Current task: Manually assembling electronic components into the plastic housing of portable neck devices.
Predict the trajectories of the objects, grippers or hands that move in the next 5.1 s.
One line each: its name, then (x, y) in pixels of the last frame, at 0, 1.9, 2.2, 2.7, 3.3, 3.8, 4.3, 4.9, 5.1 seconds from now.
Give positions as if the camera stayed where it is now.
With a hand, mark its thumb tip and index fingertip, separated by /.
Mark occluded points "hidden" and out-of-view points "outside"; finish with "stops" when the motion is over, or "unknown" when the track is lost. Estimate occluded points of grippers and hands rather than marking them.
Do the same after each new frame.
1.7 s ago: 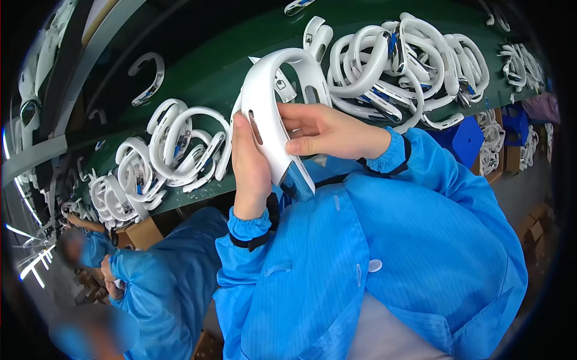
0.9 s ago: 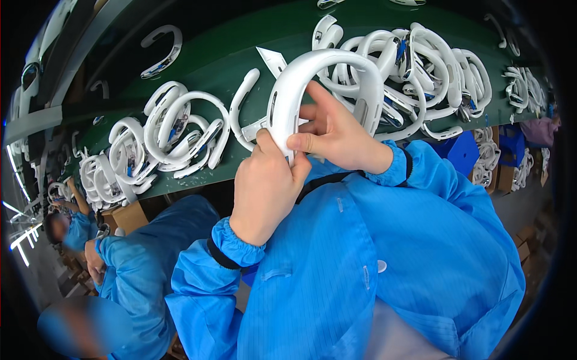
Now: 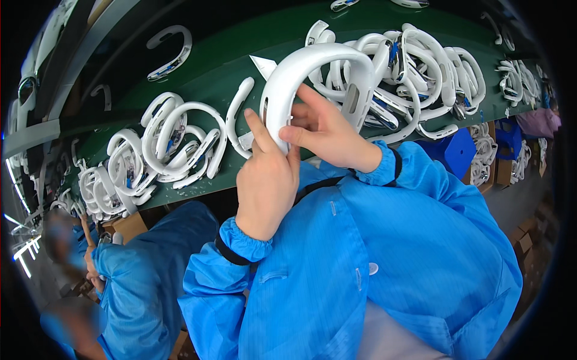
white neck fan: (298, 63) (277, 52) (275, 49) (260, 74) (253, 35) (259, 53) (244, 39) (185, 66) (214, 65)
left hand: (290, 149)/(246, 119) (286, 99)/(324, 117) (290, 98)/(325, 108) (284, 111)/(307, 98) (207, 112)/(260, 100) (209, 120)/(265, 124) (196, 122)/(248, 147) (183, 207)/(251, 175) (190, 188)/(241, 156)
right hand: (284, 133)/(278, 89) (319, 61)/(296, 82) (323, 62)/(302, 83) (318, 74)/(293, 72) (270, 109)/(249, 99) (248, 158)/(235, 125) (229, 156)/(222, 129) (203, 193)/(204, 168) (210, 176)/(205, 146)

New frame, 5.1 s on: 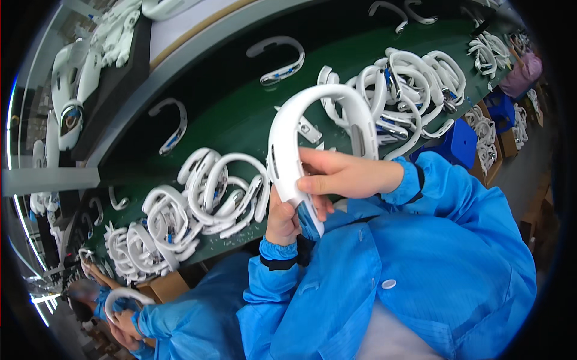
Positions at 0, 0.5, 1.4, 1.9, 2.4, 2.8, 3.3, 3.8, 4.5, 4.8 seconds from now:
white neck fan: (302, 99) (206, 88) hidden hidden (308, 46) stops
white neck fan: (298, 58) (298, 58) (336, 37) (326, 61) (346, 66) (365, 140) (417, 111) (382, 92) (392, 90) (383, 109)
white curved housing piece: hidden hidden (413, 30) (427, 31) (441, 94) hidden hidden hidden hidden hidden
left hand: (279, 200)/(309, 174) (205, 115)/(214, 113) (299, 79)/(293, 70) (307, 88)/(302, 80) (363, 131)/(354, 131) (374, 167)/(366, 166) (350, 130)/(374, 108) (372, 103)/(376, 90) (381, 99)/(382, 83) (339, 123)/(363, 104)
right hand: (300, 183)/(281, 169) (425, 146)/(413, 143) (425, 40)/(417, 31) (428, 39)/(424, 34) (451, 97)/(442, 88) (429, 87)/(419, 78) (387, 118)/(373, 105) (413, 119)/(403, 117) (411, 116)/(411, 113) (400, 122)/(399, 120)

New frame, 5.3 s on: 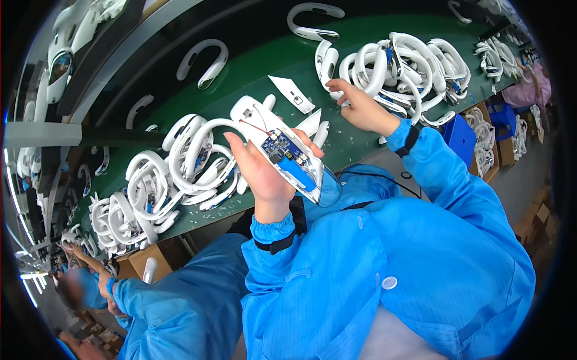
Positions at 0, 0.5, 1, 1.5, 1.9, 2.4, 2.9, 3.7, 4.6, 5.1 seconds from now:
white neck fan: (266, 133) (253, 118) (259, 102) (302, 77) (308, 82) (299, 92) (305, 86) (295, 88) (289, 79) (278, 79)
white cover panel: (308, 125) (308, 125) (308, 125) (308, 125) (289, 137) (293, 193) (315, 198) (280, 87) (284, 103) (270, 112)
left hand: (224, 136)/(283, 116) (217, 116)/(275, 97) (226, 97)/(277, 84) (252, 99)/(250, 98) (284, 149)/(279, 146) (276, 170)/(280, 175) (314, 178)/(304, 184) (281, 113)/(264, 98) (273, 109)/(269, 85) (280, 113)/(272, 106)
right hand: (338, 107)/(331, 95) (292, 149)/(280, 131) (289, 121)/(280, 91) (321, 71)/(292, 85) (325, 78)/(303, 94) (317, 84)/(286, 99) (324, 82)/(292, 97) (309, 92)/(286, 107) (302, 125)/(281, 105) (291, 135)/(275, 108)

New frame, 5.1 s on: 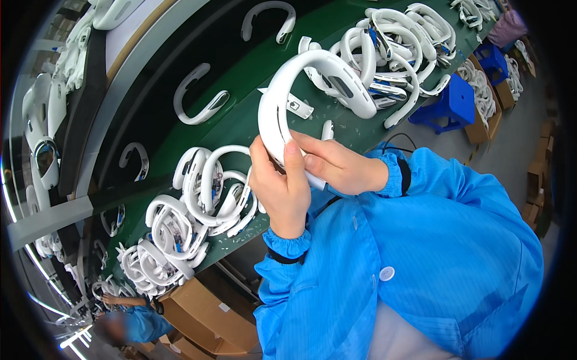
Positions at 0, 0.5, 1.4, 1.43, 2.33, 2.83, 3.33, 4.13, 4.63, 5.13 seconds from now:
white neck fan: (273, 103) (270, 116) (274, 139) (275, 137) (256, 130) (254, 135) (254, 133) (248, 151) (240, 155) (249, 172)
white cover panel: (278, 148) (277, 161) (297, 180) (300, 178) hidden hidden hidden hidden hidden hidden
left hand: (286, 141)/(275, 132) (277, 148)/(274, 141) (278, 166)/(259, 144) (279, 167)/(258, 145) (223, 134)/(247, 133) (225, 133)/(233, 137) (222, 139)/(235, 135) (229, 146)/(236, 147) (233, 183)/(257, 170) (242, 199)/(243, 176)
right hand: (302, 160)/(278, 133) (299, 164)/(274, 144) (298, 153)/(277, 166) (298, 152)/(276, 165) (293, 205)/(276, 190) (293, 207)/(285, 193) (291, 203)/(279, 180) (309, 213)/(294, 193) (283, 211)/(264, 195) (293, 223)/(262, 195)

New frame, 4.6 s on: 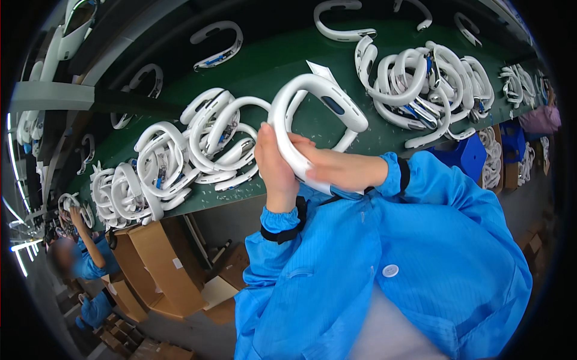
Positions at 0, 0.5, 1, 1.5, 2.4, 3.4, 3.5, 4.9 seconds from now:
white neck fan: (281, 103) (292, 120) (296, 128) (298, 96) (259, 96) (321, 112) (323, 109) (308, 66)
left hand: (263, 127)/(289, 126) (274, 142)/(278, 122) (272, 129)/(288, 120) (268, 150)/(332, 135) (335, 151)/(332, 141) (316, 134)/(339, 128) (319, 135)/(344, 134) (278, 121)/(314, 107)
right hand: (303, 174)/(287, 153) (314, 187)/(289, 149) (316, 165)/(296, 146) (315, 180)/(296, 144) (313, 84)/(298, 112) (340, 101)/(319, 115) (338, 100)/(317, 116) (350, 99)/(320, 102)

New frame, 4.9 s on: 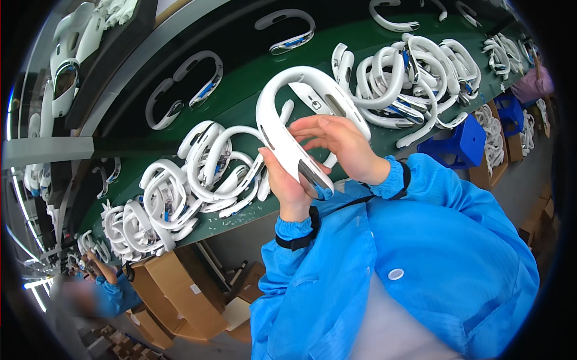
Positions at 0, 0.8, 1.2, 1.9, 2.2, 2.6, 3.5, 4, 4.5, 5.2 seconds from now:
white neck fan: (268, 101) (272, 102) (276, 110) (224, 100) (273, 31) (274, 46) (297, 26) stops
white neck fan: (216, 74) (216, 74) (216, 74) (216, 74) (216, 74) (216, 74) (269, 35) (260, 69) (235, 158) (242, 151)
white neck fan: (308, 29) (308, 29) (308, 29) (308, 29) (308, 29) (308, 29) outside (346, 50) (343, 114) (357, 132)
left hand: (258, 151)/(292, 130) (256, 160)/(302, 154) (260, 161)/(310, 148) (229, 177)/(245, 175) (266, 163)/(274, 166) (261, 141)/(263, 144) (251, 85)/(242, 86) (248, 178)/(240, 170) (263, 215)/(253, 212) (277, 195)/(277, 193)
right hand: (319, 120)/(293, 127) (290, 160)/(277, 148) (292, 156)/(281, 155) (277, 105)/(268, 100) (298, 45)/(293, 37) (277, 55)/(277, 44) (325, 31)/(330, 29) (333, 133)/(325, 118) (321, 177)/(313, 166) (318, 111)/(311, 98)

